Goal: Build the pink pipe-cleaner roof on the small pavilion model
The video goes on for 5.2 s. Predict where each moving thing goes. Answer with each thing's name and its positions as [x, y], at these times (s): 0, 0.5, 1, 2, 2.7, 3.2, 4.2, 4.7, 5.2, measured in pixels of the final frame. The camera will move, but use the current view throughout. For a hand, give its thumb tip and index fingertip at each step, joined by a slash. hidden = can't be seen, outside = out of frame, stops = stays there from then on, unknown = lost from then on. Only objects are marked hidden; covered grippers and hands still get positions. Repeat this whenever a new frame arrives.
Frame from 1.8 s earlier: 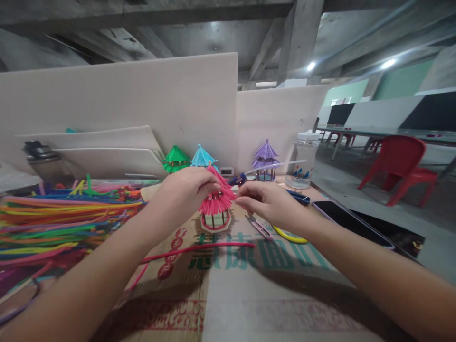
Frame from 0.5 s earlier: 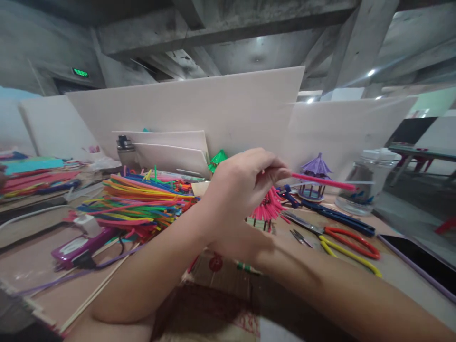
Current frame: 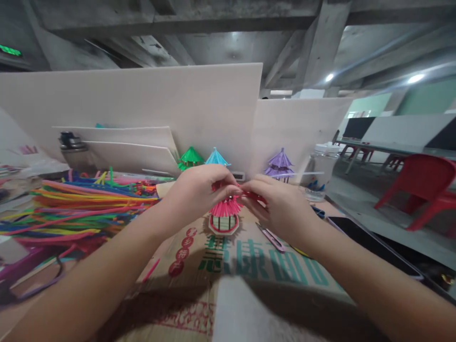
pink-roofed pavilion model: [224, 209] [224, 209] [224, 209] [219, 202] [216, 204] [214, 206] stops
pink pipe cleaner: [229, 189] [244, 191] [195, 155] [209, 164] [208, 164] [209, 166] stops
blue hot glue gun: [255, 187] [255, 187] [255, 187] [264, 176] [286, 169] [254, 201] stops
left hand: [235, 186]/[230, 191] [257, 194]/[258, 198] [213, 155]/[212, 150] [224, 165]/[221, 171] [220, 165]/[216, 172] [222, 167]/[216, 175] stops
right hand: [240, 196]/[243, 199] [241, 208]/[251, 224] [272, 193]/[275, 195] [256, 182]/[260, 189] [271, 174]/[267, 176] [243, 210]/[246, 200] unknown

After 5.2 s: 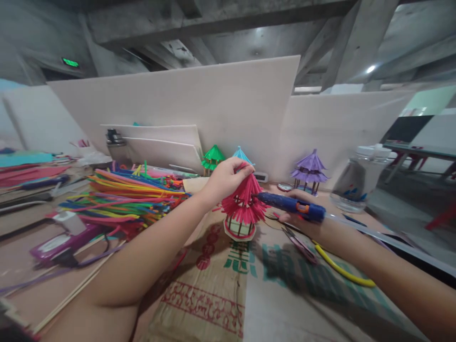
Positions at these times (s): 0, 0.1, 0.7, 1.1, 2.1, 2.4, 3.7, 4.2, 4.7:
pink pipe cleaner: [242, 166] [242, 166] [243, 166] [243, 165] [242, 167] [240, 167] [258, 164] [265, 169] [262, 193]
left hand: [254, 167]/[248, 176] [254, 167]/[248, 176] [254, 167]/[249, 176] [255, 167]/[249, 176] [255, 168]/[250, 175] [254, 167]/[248, 174] [266, 175]/[259, 165] [265, 171]/[254, 181] [273, 195]/[266, 200]

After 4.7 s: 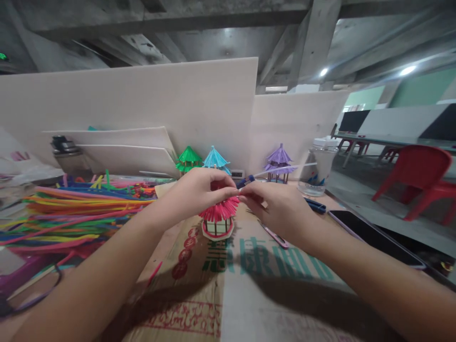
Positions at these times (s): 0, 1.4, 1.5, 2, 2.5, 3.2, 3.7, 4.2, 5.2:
pink-roofed pavilion model: [218, 209] [218, 209] [218, 209] [217, 204] [216, 200] [213, 201] stops
pink pipe cleaner: [229, 190] [225, 165] [217, 155] [206, 164] stops
blue hot glue gun: [247, 181] [247, 181] [246, 182] [246, 185] hidden hidden [248, 190] stops
left hand: [238, 190]/[234, 196] [237, 167]/[232, 176] [228, 159]/[227, 168] [220, 167]/[214, 174] [218, 164]/[213, 170] [215, 165]/[210, 173] stops
right hand: [242, 197]/[241, 199] [233, 191]/[239, 200] [239, 188]/[246, 198] [252, 191]/[255, 187] unknown

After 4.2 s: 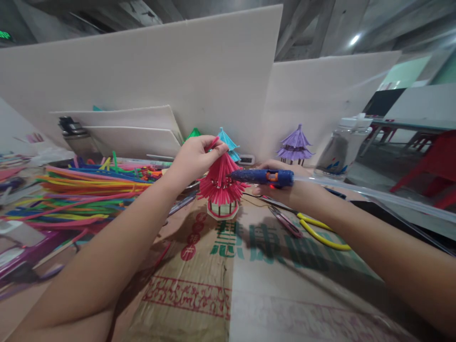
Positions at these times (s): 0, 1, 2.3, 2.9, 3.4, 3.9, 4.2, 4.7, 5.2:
pink-roofed pavilion model: [222, 186] [224, 187] [222, 188] [221, 187] [226, 184] [238, 189] stops
pink pipe cleaner: [213, 143] [214, 143] [213, 142] [212, 142] [211, 140] [217, 144] [206, 129] [244, 162] [252, 160]
blue hot glue gun: [264, 177] [268, 174] [270, 175] [274, 174] [269, 160] [261, 168] [267, 170] stops
left hand: [228, 147]/[220, 158] [228, 146]/[222, 159] [226, 147]/[218, 158] [226, 147]/[217, 157] [226, 142]/[220, 152] [238, 145]/[231, 154] [210, 121]/[222, 129] [258, 168]/[264, 154] [251, 147]/[249, 154]
right hand: [249, 190]/[257, 179] [251, 186]/[258, 174] [251, 188]/[259, 176] [253, 189]/[262, 179] [262, 168]/[269, 167] [253, 178]/[257, 174] [268, 179]/[270, 177] [261, 173]/[263, 183] [261, 174]/[262, 185]

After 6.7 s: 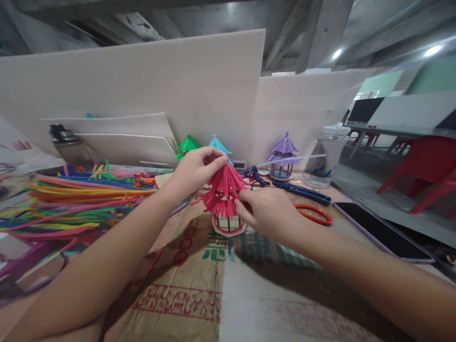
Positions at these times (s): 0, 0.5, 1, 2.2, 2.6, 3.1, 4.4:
left hand: [230, 158]/[227, 163] [231, 160]/[227, 165] [233, 159]/[228, 166] [233, 160]/[228, 167] [235, 170]/[229, 166] [233, 175]/[229, 166] [236, 170]/[234, 160]
right hand: [237, 200]/[245, 210] [235, 200]/[244, 207] [236, 198]/[243, 206] [234, 194]/[240, 201] [234, 194]/[241, 200] [235, 203]/[241, 205] [256, 187]/[260, 192]

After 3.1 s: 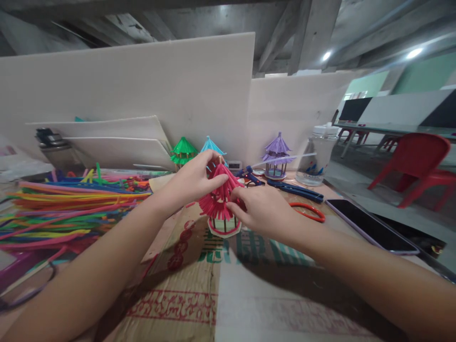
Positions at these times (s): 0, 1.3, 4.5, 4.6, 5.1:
pink-roofed pavilion model: [223, 201] [226, 198] [213, 200] stops
yellow-handled scissors: hidden [298, 228] hidden [305, 206] [304, 205]
left hand: [226, 176]/[222, 167] [229, 171]/[228, 162] [222, 180]/[224, 150] [216, 190]/[222, 161] [213, 196]/[225, 173]
right hand: [229, 204]/[236, 205] [250, 187]/[254, 192] unknown

